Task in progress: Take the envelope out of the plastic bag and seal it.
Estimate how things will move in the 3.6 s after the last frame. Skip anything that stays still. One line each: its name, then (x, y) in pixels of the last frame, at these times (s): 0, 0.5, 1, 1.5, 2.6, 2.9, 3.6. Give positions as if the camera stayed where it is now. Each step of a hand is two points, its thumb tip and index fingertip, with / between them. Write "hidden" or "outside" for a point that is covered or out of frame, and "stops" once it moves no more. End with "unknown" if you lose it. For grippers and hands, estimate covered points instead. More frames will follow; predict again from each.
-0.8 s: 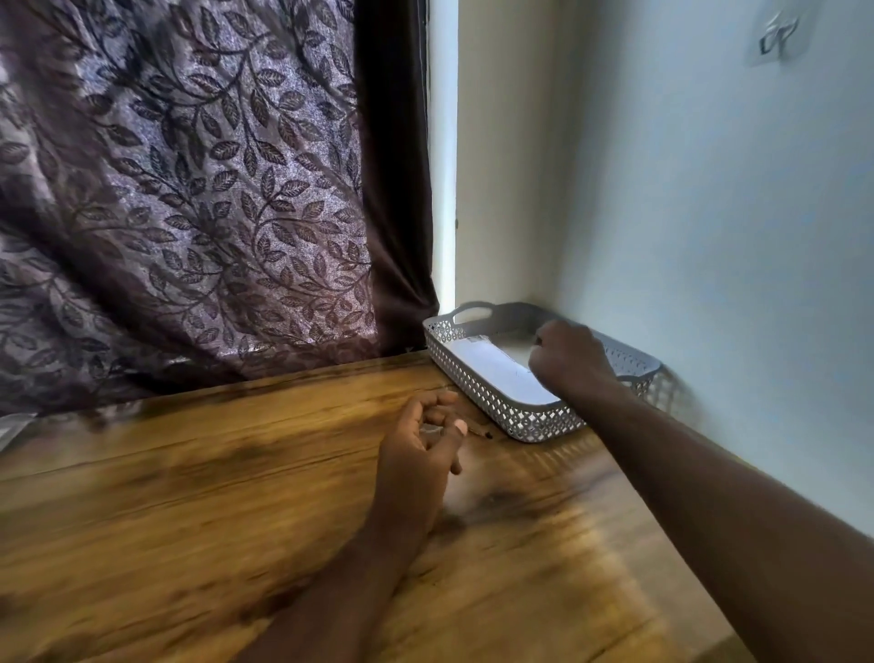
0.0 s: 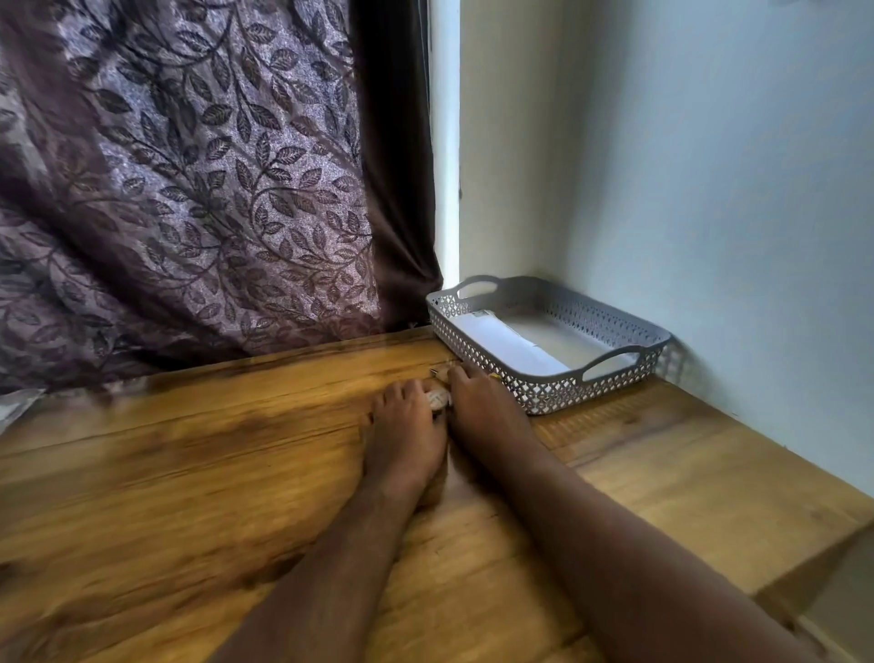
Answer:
round-faced wristwatch: (437, 399) (408, 374) (476, 393) (537, 426) (547, 440) (565, 441) (625, 399)
thin yellow pen: (448, 370) (485, 378) (558, 423) (605, 398) (612, 401) hidden hidden
left hand: (444, 403)/(422, 384) (415, 371)/(399, 363) (496, 409)/(472, 362) (554, 453)/(540, 406) (556, 461)/(550, 410) (577, 466)/(566, 413) (553, 451)/(558, 431)
right hand: (454, 396)/(451, 381) (458, 400)/(453, 391) (554, 452)/(542, 441) (599, 412)/(588, 406) (592, 403)/(600, 405) (568, 465)/(559, 416) (608, 404)/(642, 395)

